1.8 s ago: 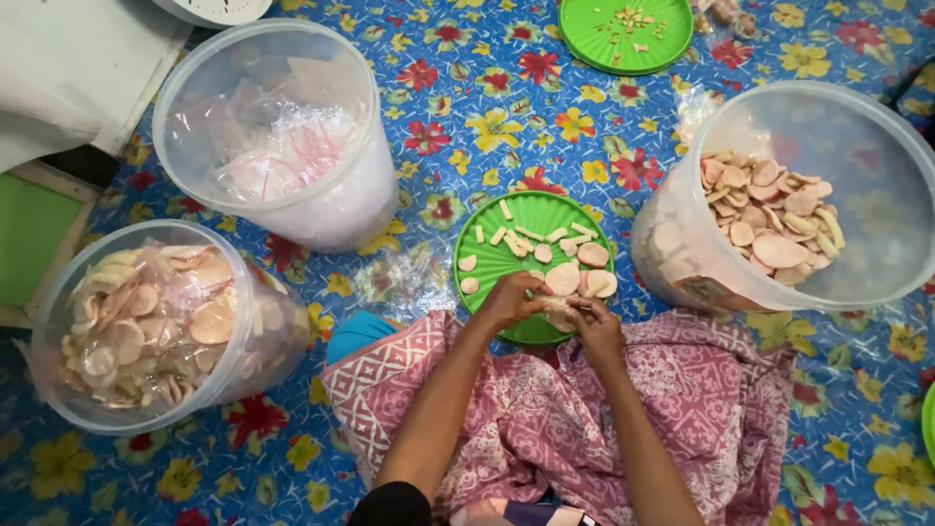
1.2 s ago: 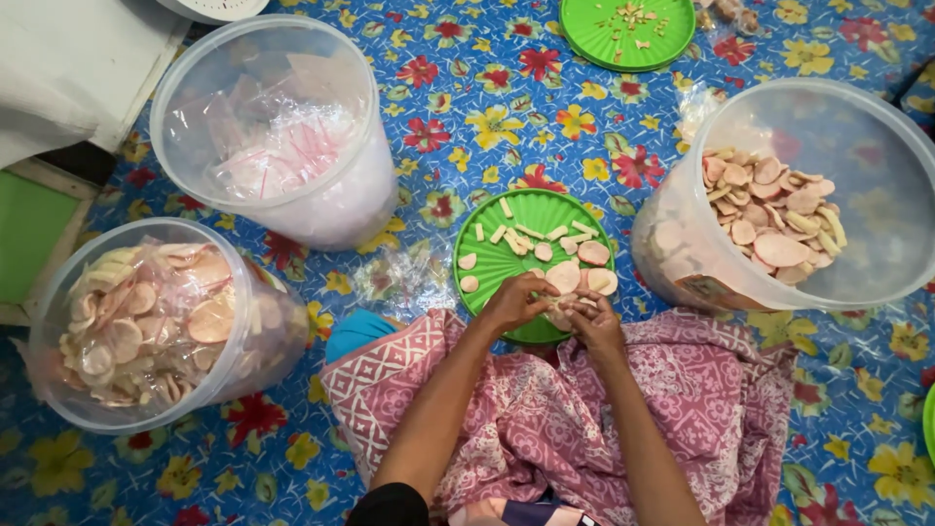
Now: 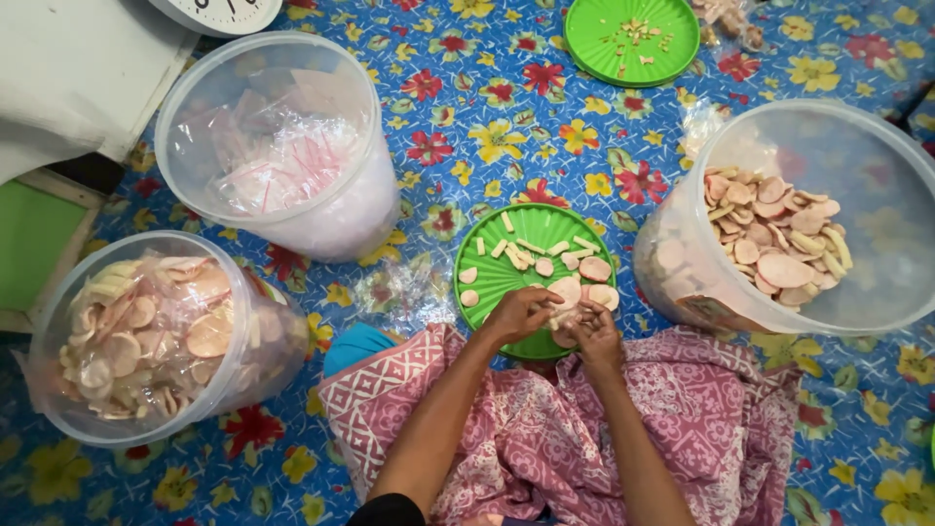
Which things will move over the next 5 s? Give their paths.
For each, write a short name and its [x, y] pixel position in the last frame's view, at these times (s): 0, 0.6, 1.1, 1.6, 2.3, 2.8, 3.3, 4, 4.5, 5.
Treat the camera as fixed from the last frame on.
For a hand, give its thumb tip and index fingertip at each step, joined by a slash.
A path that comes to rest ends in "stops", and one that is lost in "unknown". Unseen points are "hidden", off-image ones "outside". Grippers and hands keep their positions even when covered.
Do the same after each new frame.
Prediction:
small clear plastic bag of stick crackers: [562, 316] [560, 321] [516, 258] [492, 233] [502, 247] [540, 290] [553, 305] [557, 314] stops
pale yellow stick cracker: [516, 257] [516, 257] [516, 257] [516, 257] [538, 276] [578, 310] [573, 317] [559, 310] hidden hidden
left hand: [555, 315]/[564, 302] [551, 319]/[559, 306] [503, 266]/[501, 253] [476, 239]/[473, 231] [495, 247]/[492, 236] [528, 289]/[533, 277] [538, 301]/[542, 289] [550, 319]/[558, 300] stops
right hand: [567, 320]/[584, 299] [569, 326]/[587, 302] [578, 322]/[584, 307] [546, 271]/[541, 261] [553, 293]/[549, 279] [585, 319]/[585, 308] [580, 322]/[580, 311] [571, 318]/[575, 306] stops

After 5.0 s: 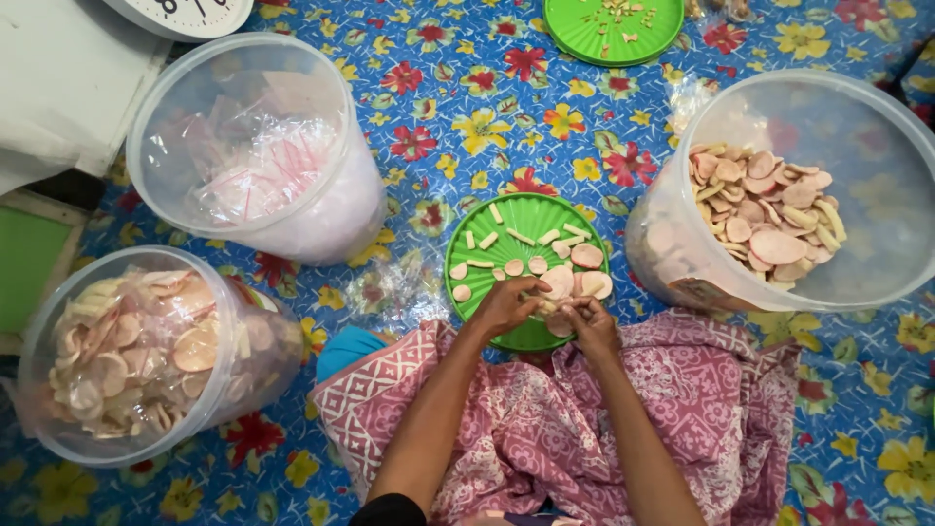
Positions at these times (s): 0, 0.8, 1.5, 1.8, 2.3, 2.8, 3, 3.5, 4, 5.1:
small clear plastic bag of stick crackers: [551, 305] [538, 278] [477, 232] [480, 231] [532, 269] [546, 302] [547, 304] [546, 303] [548, 304] [550, 313]
pale yellow stick cracker: [481, 263] [481, 263] [481, 263] [515, 276] [573, 299] [561, 301] [562, 301] [555, 299] [549, 298] hidden
left hand: [542, 305]/[551, 289] [526, 283]/[531, 270] [469, 235]/[465, 227] [477, 235]/[474, 227] [525, 274]/[528, 255] [534, 303]/[543, 285] [536, 307]/[544, 284] [541, 305]/[545, 261] [544, 306]/[547, 283] [549, 308]/[550, 296]
right hand: [564, 306]/[569, 301] [566, 312]/[576, 295] [508, 274]/[505, 261] [498, 277]/[494, 268] [574, 311]/[583, 299] [570, 313]/[572, 300] [574, 312]/[575, 301] [568, 307]/[567, 294] [562, 305]/[565, 291] [547, 317]/[550, 309]

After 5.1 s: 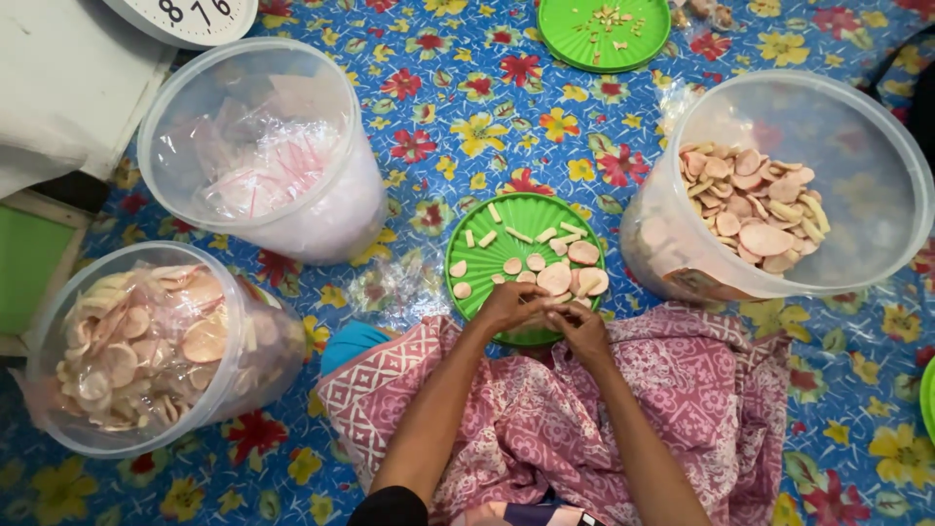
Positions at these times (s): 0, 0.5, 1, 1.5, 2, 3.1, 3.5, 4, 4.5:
left hand: [548, 303]/[549, 292] [547, 308]/[548, 294] [546, 298]/[547, 294] [543, 282]/[543, 278] [543, 286]/[545, 286] [548, 293]/[550, 292] [550, 288]/[552, 289] [565, 310]/[558, 255] [549, 313]/[555, 285]
right hand: [546, 313]/[549, 305] [553, 307]/[558, 299] [553, 304]/[554, 304] [589, 293]/[588, 279] [571, 307]/[576, 295] [551, 314]/[556, 306] [557, 305]/[561, 303] [567, 299]/[567, 297] [569, 306]/[569, 300]

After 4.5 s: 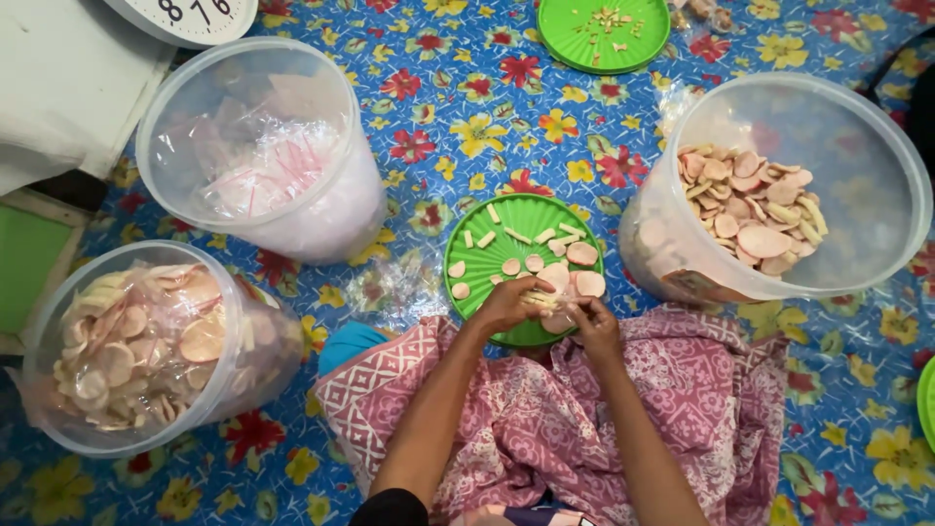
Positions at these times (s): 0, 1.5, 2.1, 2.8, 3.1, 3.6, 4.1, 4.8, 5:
small clear plastic bag of stick crackers: [545, 302] [545, 285] [541, 291] [546, 300] [543, 303] [539, 307] [542, 303] [538, 308] [534, 319]
left hand: [547, 314]/[553, 286] [540, 286]/[543, 272] [537, 293]/[543, 277] [540, 295]/[541, 280] [545, 295]/[543, 287] [542, 290]/[540, 283] [535, 305]/[537, 282] [543, 303]/[540, 288] [544, 304]/[541, 294]

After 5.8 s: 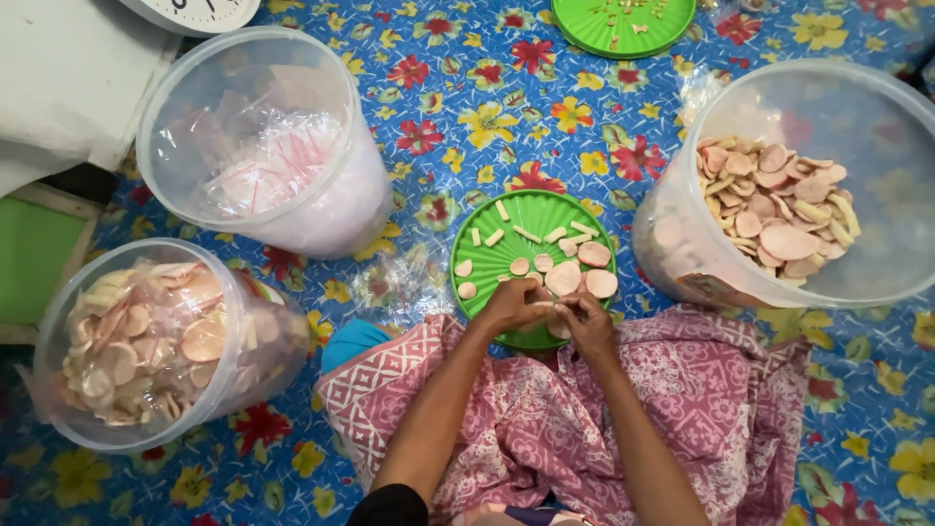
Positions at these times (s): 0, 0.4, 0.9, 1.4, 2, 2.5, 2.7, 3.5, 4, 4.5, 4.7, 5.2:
small clear plastic bag of stick crackers: [546, 313] [551, 314] [546, 316] [546, 320] [428, 258] [110, 389] [97, 396] [139, 399] stops
small empty clear plastic bag: hidden hidden hidden hidden hidden hidden hidden hidden [401, 243] [522, 280] [546, 283] [525, 274]
left hand: [552, 313]/[546, 299] [548, 316]/[540, 306] [549, 302]/[551, 293] [553, 301]/[551, 299] [410, 254]/[406, 253] [171, 370]/[140, 386] [155, 371]/[96, 377] [445, 282]/[434, 240] [422, 232]/[420, 234] [507, 275]/[502, 269] [531, 290]/[524, 283] [514, 284]/[512, 270]
right hand: [554, 306]/[558, 301] [550, 316]/[552, 310] [555, 315]/[568, 298] [556, 307]/[559, 306] [567, 305]/[567, 318] [562, 311]/[560, 315] [563, 310]/[561, 314] [562, 305]/[561, 308] [561, 303]/[560, 306] [574, 298]/[560, 291] [569, 307]/[569, 302] [565, 304]/[568, 303]

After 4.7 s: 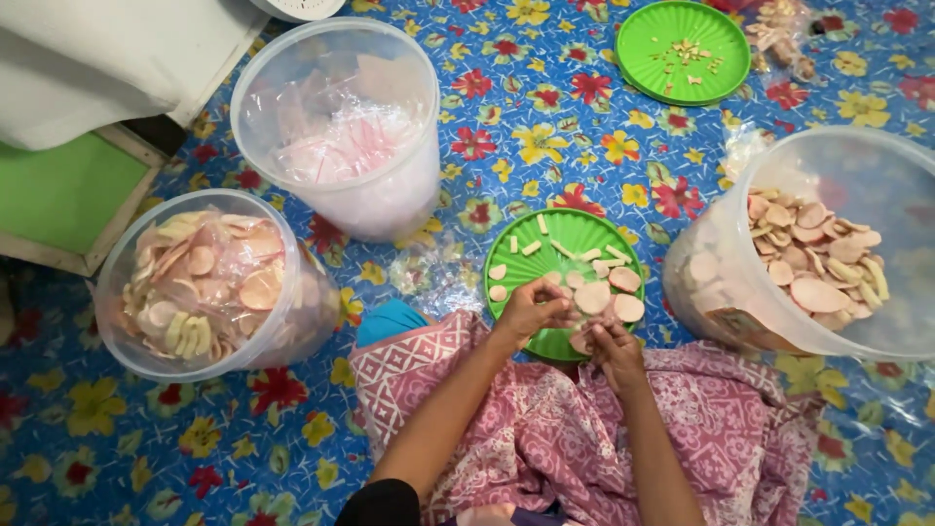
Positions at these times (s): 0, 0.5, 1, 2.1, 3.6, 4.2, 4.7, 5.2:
small empty clear plastic bag: [580, 300] [563, 287] [574, 303] [583, 327] [581, 317] [557, 279] [553, 257] [567, 282]
round pink cracker: [525, 326] [525, 326] [525, 326] [525, 326] [525, 326] [525, 326] [525, 324] [573, 319]
left hand: [568, 301]/[562, 295] [550, 295]/[551, 281] [584, 324]/[574, 324] [578, 329]/[567, 324] [575, 325]/[575, 312] [546, 270]/[540, 261] [543, 263]/[537, 257] [557, 281]/[552, 273]
right hand: [597, 327]/[597, 323] [593, 324]/[594, 324] [577, 332]/[579, 328] [590, 328]/[599, 329] [580, 327]/[581, 318] [598, 301]/[603, 284] [523, 333]/[534, 310] [579, 327]/[590, 313]

